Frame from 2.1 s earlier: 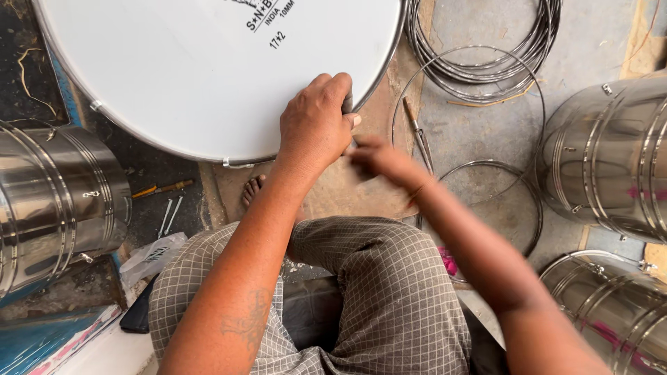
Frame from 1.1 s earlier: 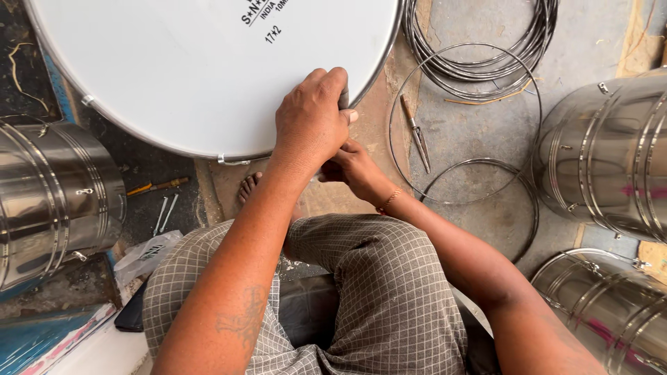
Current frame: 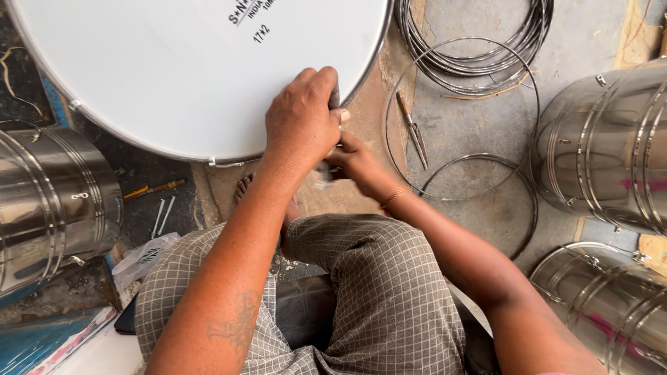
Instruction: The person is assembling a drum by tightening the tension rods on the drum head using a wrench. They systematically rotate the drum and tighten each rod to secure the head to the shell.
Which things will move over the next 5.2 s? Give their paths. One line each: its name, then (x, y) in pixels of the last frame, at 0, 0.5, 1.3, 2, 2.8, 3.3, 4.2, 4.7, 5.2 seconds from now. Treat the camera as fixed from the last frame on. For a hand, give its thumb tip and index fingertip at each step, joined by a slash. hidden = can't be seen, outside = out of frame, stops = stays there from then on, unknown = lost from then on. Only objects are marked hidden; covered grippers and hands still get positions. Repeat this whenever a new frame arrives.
steel drum with white head: (200, 60) (201, 61) (200, 60) (199, 60) (196, 60) (194, 65) (196, 47) (223, 28) (217, 10)
small steel wrench: (326, 167) (368, 118) (348, 148) (326, 172) (366, 129) (317, 172) (410, 147) (370, 126) (402, 67)
left hand: (346, 114)/(328, 101) (348, 113)/(327, 98) (346, 114)/(328, 102) (345, 111)/(326, 97) (345, 113)/(325, 98) (343, 116)/(324, 103) (265, 87)/(218, 61) (118, 58)/(64, 49) (153, 118)/(149, 116)
right hand: (327, 148)/(320, 142) (368, 122)/(372, 129) (348, 145)/(344, 148) (325, 162)/(321, 154) (365, 134)/(369, 142) (313, 154)/(307, 150) (407, 146)/(405, 147) (341, 129)/(358, 133) (378, 70)/(394, 77)

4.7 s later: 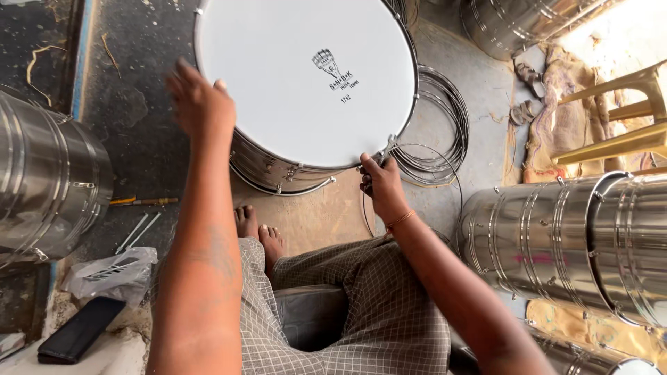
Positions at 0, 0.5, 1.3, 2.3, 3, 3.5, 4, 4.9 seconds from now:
steel drum with white head: (306, 78) (298, 69) (281, 80) (286, 87) (284, 92) (283, 93) stops
small steel wrench: (381, 158) (398, 132) (339, 208) (363, 175) (343, 191) (366, 185) (325, 205) (357, 194)
left hand: (220, 76)/(182, 60) (225, 122)/(214, 121) (358, 157)/(350, 145) (359, 164)/(348, 150) stops
right hand: (363, 156)/(371, 163) (383, 130)/(391, 137) (338, 209)/(338, 209) (368, 174)/(370, 182) (345, 192)/(336, 188) (365, 191)/(364, 189) (329, 190)/(318, 188) (358, 198)/(355, 200)

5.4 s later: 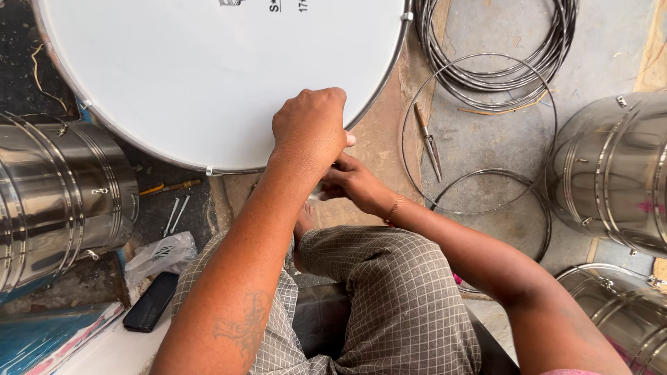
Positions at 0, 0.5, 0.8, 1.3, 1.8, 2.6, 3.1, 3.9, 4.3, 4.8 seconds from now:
steel drum with white head: (221, 67) (220, 66) (218, 70) (215, 71) (216, 76) (218, 69) (215, 76) (211, 80) (215, 80) (216, 73)
small steel wrench: (322, 187) (372, 151) (342, 186) (353, 161) (363, 177) (365, 138) (318, 183) (361, 173) (317, 180) (362, 145)
right hand: (325, 171)/(317, 163) (375, 151)/(378, 159) (340, 193)/(338, 185) (358, 159)/(348, 161) (360, 185)/(359, 179) (368, 139)/(373, 144) (319, 171)/(314, 166) (360, 181)/(361, 178) (318, 166)/(308, 165) (368, 149)/(372, 159)

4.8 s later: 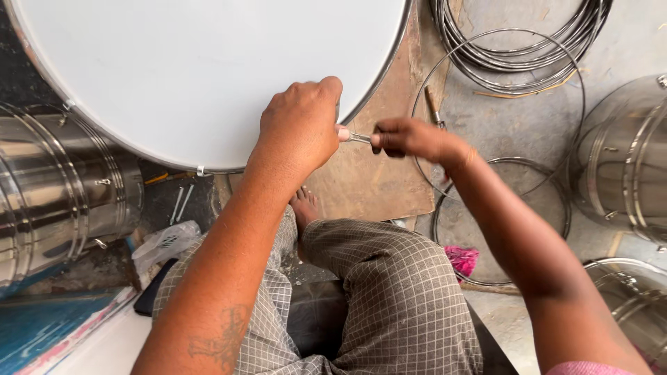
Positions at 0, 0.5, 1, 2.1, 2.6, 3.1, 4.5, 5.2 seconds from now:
steel drum with white head: (206, 65) (208, 66) (216, 69) (241, 24) (248, 21) (222, 27) (247, 40) (247, 49)
small steel wrench: (367, 140) (311, 173) (369, 139) (365, 156) (446, 61) (366, 194) (406, 144) (369, 163)
left hand: (349, 135)/(327, 115) (346, 137)/(327, 119) (350, 138)/(330, 121) (151, 84)/(122, 79) (216, 140)/(191, 135) (339, 154)/(323, 135) (381, 132)/(365, 111) (376, 129)/(357, 110)
right hand: (372, 144)/(377, 154) (316, 165)/(310, 157) (376, 143)/(380, 153) (344, 149)/(359, 141) (420, 69)/(439, 69) (364, 207)/(368, 200) (406, 153)/(406, 153) (366, 163)/(357, 156)

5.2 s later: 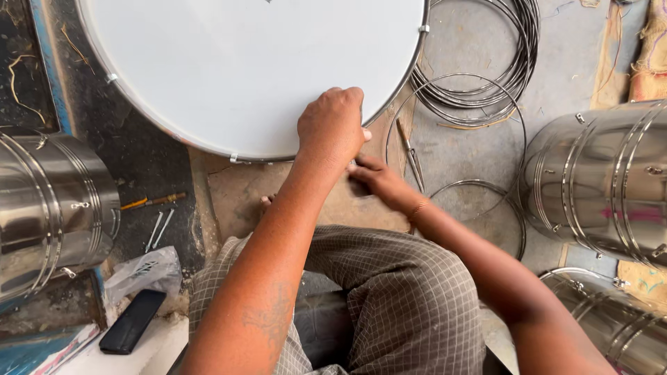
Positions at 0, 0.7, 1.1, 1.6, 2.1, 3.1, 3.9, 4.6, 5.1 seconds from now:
steel drum with white head: (252, 60) (253, 65) (256, 73) (256, 71) (257, 76) (252, 73) (255, 74) (251, 66) (254, 71)
small steel wrench: (353, 169) (342, 189) (377, 146) (354, 187) (379, 143) hidden (359, 186) (379, 141) (332, 182)
right hand: (352, 169)/(341, 163) (337, 182)/(331, 173) (367, 151)/(363, 152) (353, 191)/(351, 187) (369, 150)/(367, 153) (329, 174)/(325, 169) (357, 185)/(356, 184) (375, 153)/(376, 152) (328, 172)/(323, 173)

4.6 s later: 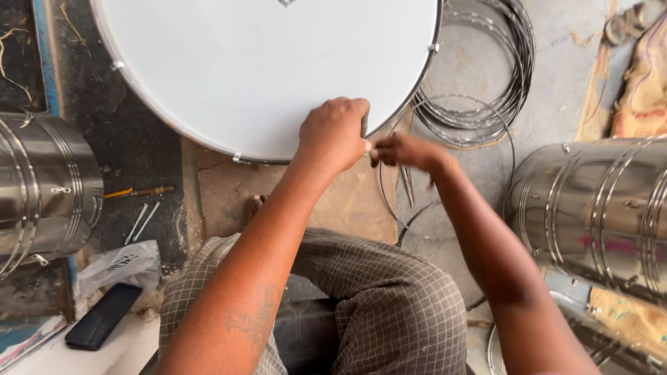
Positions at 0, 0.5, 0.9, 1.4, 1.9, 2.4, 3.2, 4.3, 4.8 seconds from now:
steel drum with white head: (265, 60) (266, 66) (266, 60) (259, 72) (266, 76) (259, 72) (260, 71) (255, 72) (253, 72)
small steel wrench: (379, 149) (329, 184) (382, 151) (324, 199) (375, 164) (326, 198) (371, 162) (402, 161) (323, 184)
left hand: (367, 144)/(356, 125) (363, 144)/(352, 129) (366, 143)/(354, 127) (353, 141)/(350, 128) (359, 141)/(354, 127) (357, 142)/(352, 129) (359, 142)/(352, 129) (360, 147)/(348, 135) (359, 146)/(345, 134)
right hand: (374, 160)/(374, 159) (327, 174)/(321, 174) (375, 156)/(372, 156) (325, 182)/(317, 181) (372, 166)/(372, 178) (328, 185)/(325, 188) (364, 165)/(367, 176) (397, 161)/(383, 164) (318, 180)/(315, 178)

